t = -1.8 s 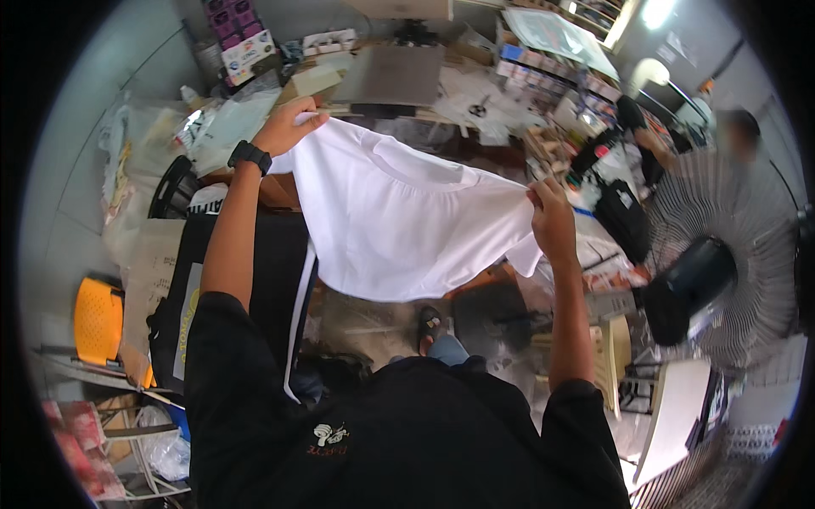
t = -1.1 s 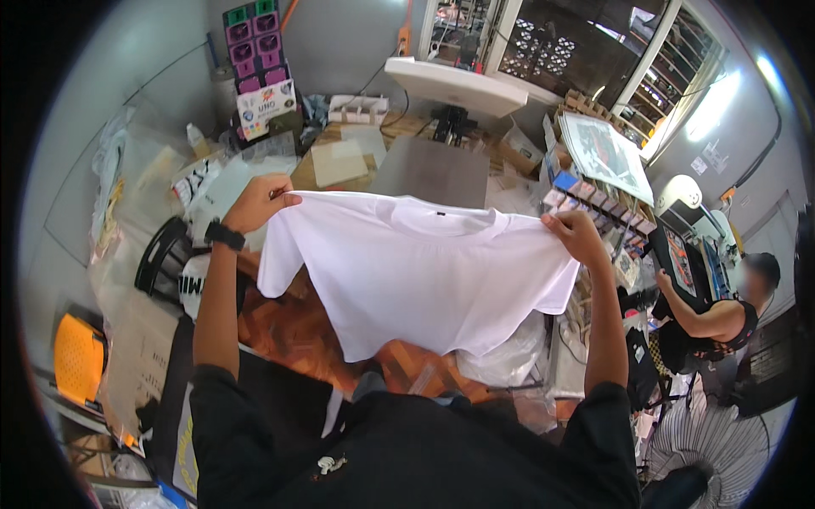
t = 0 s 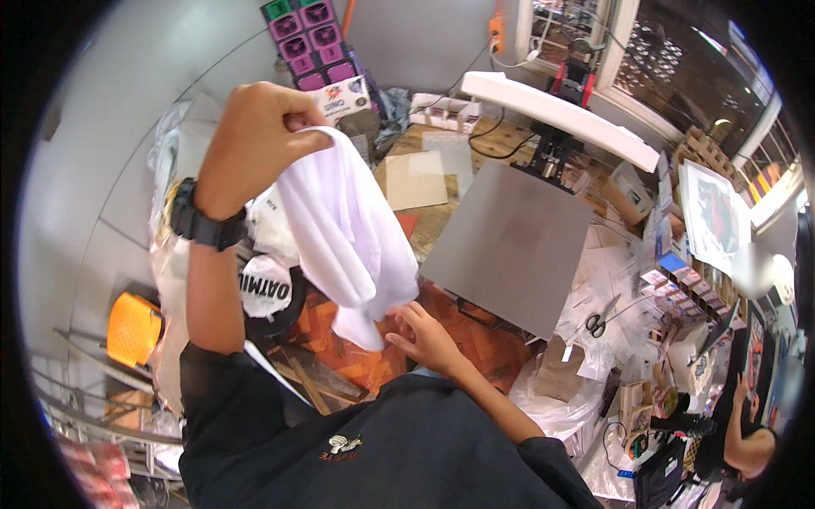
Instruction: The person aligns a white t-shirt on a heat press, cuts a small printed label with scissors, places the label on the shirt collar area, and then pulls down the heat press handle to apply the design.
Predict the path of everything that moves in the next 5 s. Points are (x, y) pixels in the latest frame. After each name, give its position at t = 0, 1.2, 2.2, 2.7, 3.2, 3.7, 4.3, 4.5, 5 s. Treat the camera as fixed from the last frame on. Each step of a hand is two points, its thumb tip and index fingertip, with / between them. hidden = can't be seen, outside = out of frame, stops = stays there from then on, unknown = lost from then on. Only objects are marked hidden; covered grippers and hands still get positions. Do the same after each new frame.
white t-shirt: (346, 235) (322, 221) (254, 261) (327, 299) (333, 295) (411, 273) (465, 304) (463, 309) (478, 305)
left hand: (324, 141)/(314, 125) (219, 146)/(236, 136) (155, 199)/(163, 190) (218, 250)/(231, 244) (225, 222)/(229, 211) (296, 180)/(295, 177) (375, 252)/(379, 251) (366, 238)/(363, 238) (395, 181)/(386, 179)
right hand: (390, 335)/(393, 316) (478, 253)/(491, 233) (429, 274)/(439, 274) (456, 363)/(447, 347) (483, 389)/(484, 381) (570, 321)/(581, 328) (578, 338)/(579, 342) (593, 337)/(593, 339) (633, 285)/(640, 288)

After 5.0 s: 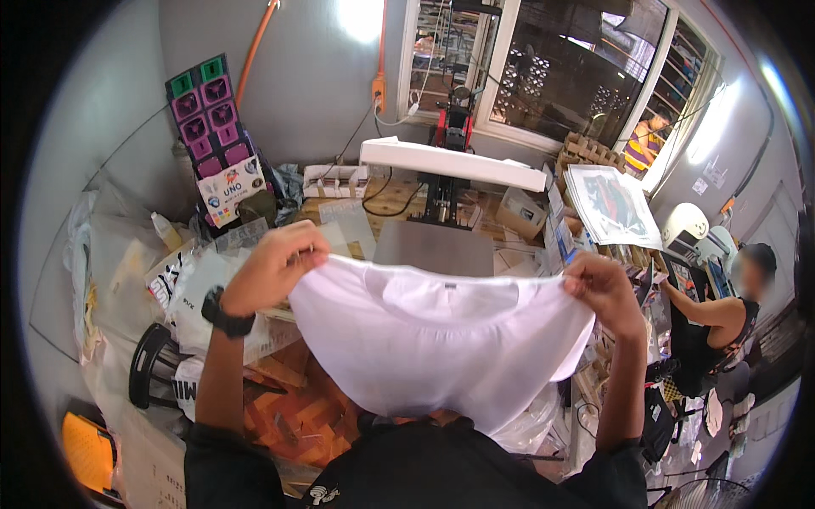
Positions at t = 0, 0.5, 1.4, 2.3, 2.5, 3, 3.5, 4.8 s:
white t-shirt: (436, 350) (430, 317) (418, 317) (434, 319) (434, 319) (462, 334) (431, 307) (435, 306)
left hand: (327, 257)/(317, 257) (300, 201)/(286, 210) (244, 234)/(241, 226) (257, 250)/(249, 246) (258, 252)/(250, 253) (248, 289)/(240, 292) (359, 231)/(358, 231) (427, 232)/(423, 222)
right hand: (560, 286)/(566, 287) (583, 234)/(584, 247) (590, 291)/(592, 280) (593, 293)/(594, 286) (594, 299)/(596, 294) (615, 322)/(614, 322) (513, 255)/(514, 255) (460, 234)/(466, 226)

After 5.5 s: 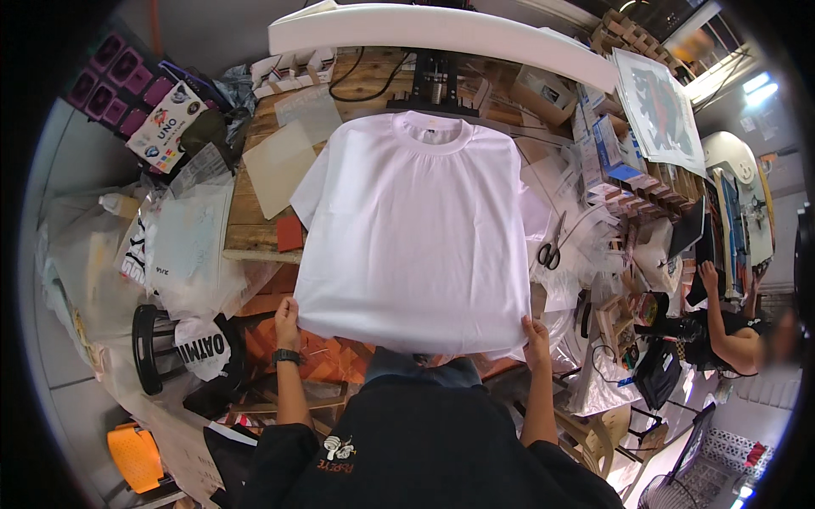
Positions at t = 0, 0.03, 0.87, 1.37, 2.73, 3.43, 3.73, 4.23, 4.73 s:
white t-shirt: (415, 235) (416, 238) (413, 237) (419, 227) (414, 237) (420, 233) (422, 221) (417, 212) (419, 230)
left hand: (292, 300)/(300, 304) (291, 300)/(298, 304) (319, 236)/(332, 240) (264, 232)/(292, 216) (301, 271)/(302, 281) (422, 215)/(399, 186) (403, 173)/(375, 147) (393, 166)/(372, 145) (323, 263)/(333, 267)
right hand: (526, 316)/(517, 321) (526, 317)/(517, 323) (517, 247)/(501, 253) (555, 234)/(539, 229) (521, 278)/(521, 289) (436, 232)/(453, 206) (463, 181)/(488, 161) (468, 172)/(483, 156) (515, 279)/(499, 288)

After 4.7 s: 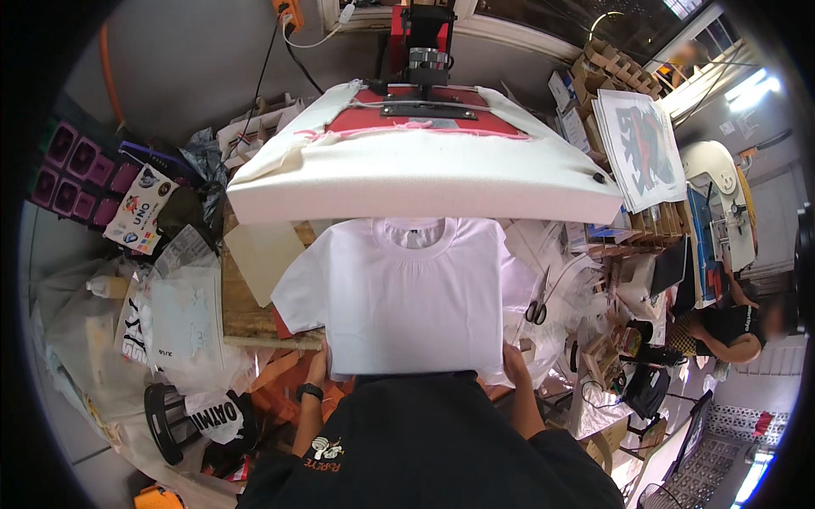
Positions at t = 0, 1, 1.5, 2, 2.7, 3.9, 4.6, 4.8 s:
white t-shirt: (414, 303) (417, 330) (413, 344) (417, 345) (421, 325) (405, 309) (415, 318) (422, 320)
small red square pad: (280, 326) (280, 326) (280, 326) (280, 326) (280, 326) (296, 270) (412, 232) hidden
left hand: (326, 340)/(335, 340) (316, 388)/(323, 387) (308, 383)/(312, 385) (310, 388)/(309, 385) (403, 277)/(374, 249) (297, 281)/(289, 281) (405, 253)/(400, 247) (411, 248)/(407, 241)
right hand: (506, 334)/(492, 342) (510, 378)/(503, 379) (514, 373)/(510, 374) (514, 377)/(512, 376) (440, 279)/(465, 249) (423, 245)/(422, 224) (406, 211)/(403, 199) (410, 223)/(404, 214)

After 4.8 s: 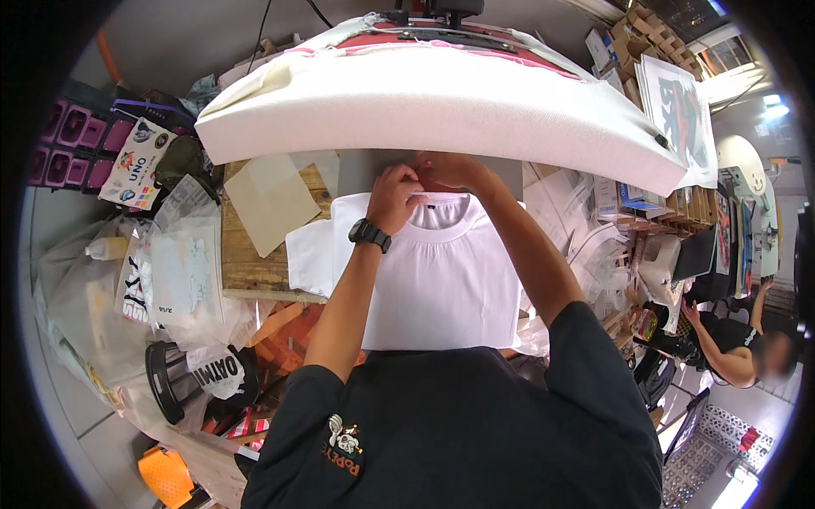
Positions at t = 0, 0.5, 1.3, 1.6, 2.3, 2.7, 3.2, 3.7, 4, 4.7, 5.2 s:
left hand: (424, 199)/(420, 191) (426, 195)/(424, 188) (416, 206)/(413, 198) (411, 201)/(413, 193) (421, 247)/(417, 206) (430, 212)/(418, 200) (419, 207)/(422, 199) (413, 216)/(418, 202) (412, 244)/(419, 207) (413, 211)/(415, 204) (414, 243)/(422, 203)
right hand: (424, 171)/(418, 161) (436, 182)/(434, 177) (444, 207)/(439, 197) (446, 201)/(439, 192) (453, 251)/(443, 203) (442, 218)/(447, 201) (451, 211)/(449, 201) (450, 221)/(444, 207) (454, 248)/(444, 206) (452, 242)/(450, 208) (455, 249)/(451, 202)

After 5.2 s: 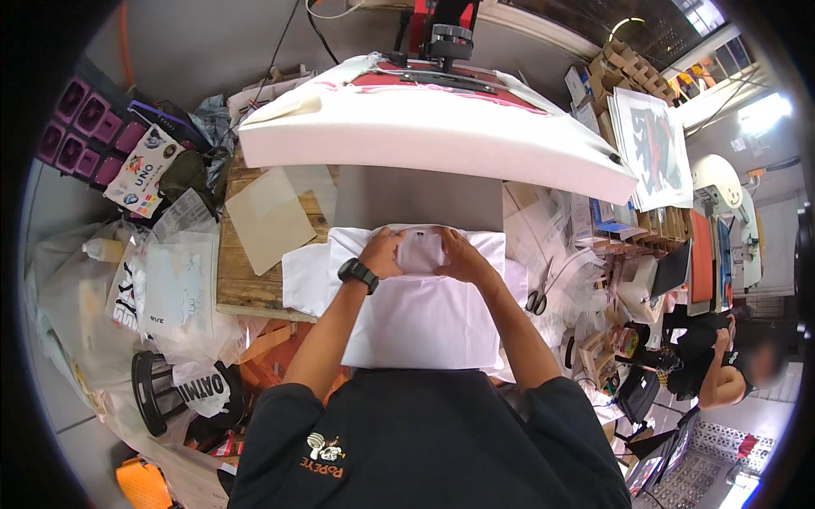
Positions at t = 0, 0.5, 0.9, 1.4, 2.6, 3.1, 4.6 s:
white t-shirt: (418, 303) (420, 303) (412, 299) (428, 294) (449, 286) stops
stack of printed transfer sheets: (653, 148) (653, 148) (653, 148) (653, 148) (653, 148) (653, 148) (673, 165)
left hand: (398, 267)/(406, 230) (400, 252)/(397, 224) (387, 237)/(391, 225) (369, 250)/(369, 230) (413, 324)/(409, 302) (415, 321)/(409, 302) (481, 265)/(477, 257)
right hand: (436, 272)/(433, 228) (410, 256)/(419, 221) (413, 255)/(419, 227) (500, 293)/(496, 281) (556, 306)/(553, 301) (560, 317)/(558, 311) (690, 171)/(688, 167)

